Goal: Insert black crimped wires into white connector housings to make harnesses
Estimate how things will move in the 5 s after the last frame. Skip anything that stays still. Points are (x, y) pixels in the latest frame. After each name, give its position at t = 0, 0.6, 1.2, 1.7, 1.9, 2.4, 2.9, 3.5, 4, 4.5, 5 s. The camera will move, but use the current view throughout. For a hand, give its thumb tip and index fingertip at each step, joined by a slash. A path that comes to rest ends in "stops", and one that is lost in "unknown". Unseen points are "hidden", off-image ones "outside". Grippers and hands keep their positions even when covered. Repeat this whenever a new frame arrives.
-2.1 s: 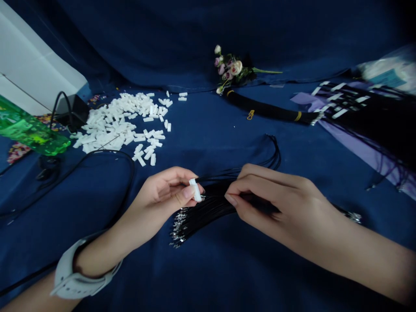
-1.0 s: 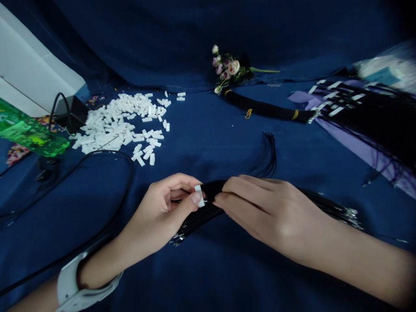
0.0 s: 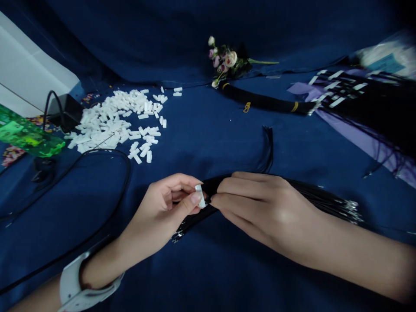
white connector housing: (200, 197) (201, 199) (199, 197) (195, 189) (195, 190) (195, 191) (194, 189) (185, 182) (187, 185) stops
black crimped wire: (209, 201) (207, 205) (210, 201) (237, 176) (238, 176) hidden hidden hidden hidden hidden hidden
left hand: (208, 191)/(207, 189) (209, 194)/(210, 190) (206, 191)/(205, 185) (199, 186)/(195, 172) (200, 186)/(194, 187) (201, 190)/(200, 185) (202, 193)/(197, 184) (194, 186)/(186, 177) (195, 186)/(187, 179) stops
right hand: (224, 204)/(216, 211) (217, 201)/(210, 210) (221, 196)/(218, 204) (209, 219)/(204, 217) (211, 215)/(208, 218) (215, 215)/(207, 218) (210, 216)/(203, 212) (229, 197)/(221, 192) (233, 194)/(225, 188) (231, 194)/(226, 189) (232, 193)/(229, 189)

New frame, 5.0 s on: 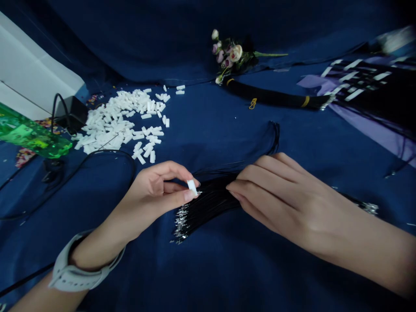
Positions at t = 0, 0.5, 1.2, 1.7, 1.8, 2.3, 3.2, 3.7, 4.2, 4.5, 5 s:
white connector housing: (192, 188) (193, 188) (197, 193) (201, 199) (201, 198) (200, 195) (198, 189) (195, 183) stops
black crimped wire: (224, 189) (224, 190) (216, 196) (215, 199) (215, 198) (211, 198) (242, 179) hidden hidden hidden hidden
left hand: (199, 192)/(193, 181) (199, 193)/(193, 182) (207, 194)/(200, 186) (209, 201)/(206, 191) (209, 199)/(205, 189) (210, 196)/(205, 185) (207, 190)/(202, 180) (203, 188)/(194, 173) stops
right hand: (238, 196)/(234, 191) (239, 195)/(235, 193) (230, 201)/(223, 198) (227, 198)/(219, 197) (226, 198)/(219, 197) (222, 198)/(218, 201) (212, 223)/(212, 225) (225, 214)/(216, 219) (241, 196)/(229, 193) (246, 193)/(234, 190) (249, 190)/(235, 189)

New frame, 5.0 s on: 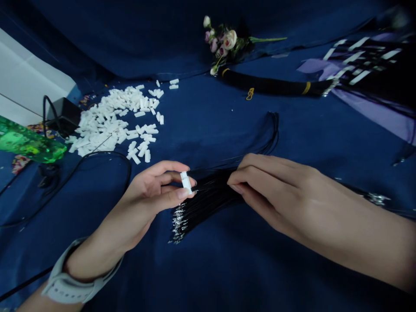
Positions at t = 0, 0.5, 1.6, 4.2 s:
white connector housing: (186, 183) (187, 184) (198, 195) hidden
black crimped wire: (226, 185) (225, 185) (214, 203) hidden
left hand: (196, 185)/(190, 170) (196, 187)/(191, 170) (206, 197)/(203, 182) (216, 226)/(246, 202)
right hand: (245, 187)/(232, 186) (239, 184)/(231, 188) (225, 202)/(222, 206) (415, 3)/(397, 11)

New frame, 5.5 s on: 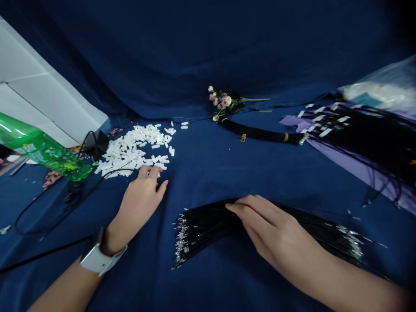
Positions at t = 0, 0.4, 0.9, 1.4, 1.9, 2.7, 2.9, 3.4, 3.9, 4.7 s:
white connector housing: hidden (167, 186) (193, 198) (195, 208) (197, 217) (198, 219) (198, 220) (209, 229) (211, 241) (202, 213)
black crimped wire: (226, 205) (233, 205) (233, 204) (235, 219) (233, 222) (233, 220) (232, 221) (224, 227) (223, 234) (238, 213)
left hand: (163, 179)/(163, 173) (173, 184)/(176, 187) (190, 190)/(201, 191) (205, 209)/(200, 207) (213, 226)/(201, 214) (215, 230)/(202, 217) (216, 229)/(202, 218) (221, 237)/(216, 225) (216, 233)/(221, 223) (209, 213)/(208, 205)
right hand: (245, 215)/(225, 208) (241, 208)/(236, 209) (245, 209)/(238, 206) (247, 223)/(238, 224) (245, 227)/(238, 225) (242, 225)/(239, 224) (244, 223)/(238, 224) (236, 231)/(228, 231) (235, 239)/(228, 244) (236, 239)/(232, 247)

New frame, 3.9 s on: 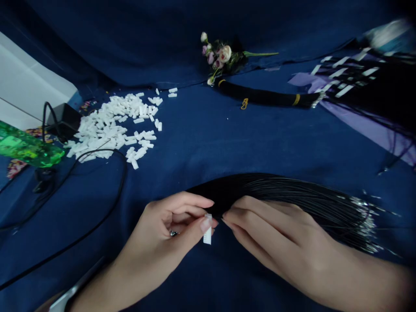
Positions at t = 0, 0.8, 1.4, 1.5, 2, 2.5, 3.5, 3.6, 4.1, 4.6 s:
white connector housing: (207, 229) (195, 196) (192, 196) (195, 200) (200, 207) (203, 213) (202, 208) (197, 201) stops
black crimped wire: (222, 218) (241, 194) (248, 184) (249, 186) hidden hidden hidden hidden hidden hidden
black crimped wire: hidden hidden (218, 222) (227, 214) (234, 201) (232, 204) (238, 202) (238, 197) hidden hidden
left hand: (214, 218)/(219, 207) (204, 195)/(203, 185) (199, 194)/(195, 186) (201, 198)/(197, 188) (209, 207)/(205, 196) (213, 214)/(210, 201) (209, 210)/(208, 188) (203, 202)/(204, 186) (202, 200)/(204, 191) (203, 200)/(203, 185)
right hand: (237, 224)/(228, 229) (237, 221)/(231, 228) (243, 229)/(224, 231) (244, 219)/(230, 218) (248, 208)/(238, 206) (248, 208)/(240, 210) (240, 251)/(218, 242) (231, 249)/(211, 238) (219, 226)/(216, 229) (221, 225)/(213, 228)

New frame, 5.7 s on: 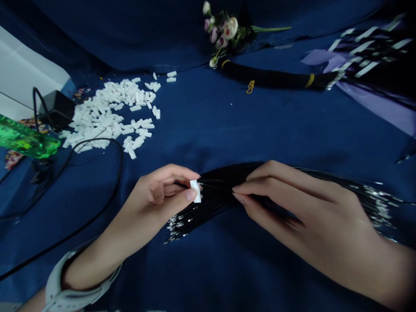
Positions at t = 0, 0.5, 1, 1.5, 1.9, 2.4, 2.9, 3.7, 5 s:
white connector housing: (196, 192) (197, 194) (198, 195) (208, 211) (211, 223) (199, 198) (199, 196) (196, 197) (200, 203)
black crimped wire: (232, 191) (232, 191) (233, 191) (223, 206) (220, 214) (237, 195) (235, 189) hidden hidden
left hand: (203, 186)/(201, 178) (204, 189)/(202, 181) (205, 191)/(204, 183) (214, 213)/(214, 196) (215, 233)/(221, 211) (205, 197)/(206, 178) (203, 194)/(207, 181) (204, 199)/(202, 184) (210, 205)/(205, 191)
right hand: (244, 193)/(236, 193) (243, 195)/(237, 195) (244, 194)/(241, 196) (239, 208)/(231, 210) (245, 219)/(242, 236) (227, 235)/(222, 237) (229, 218)/(219, 218) (239, 218)/(224, 219) (239, 214)/(230, 211)

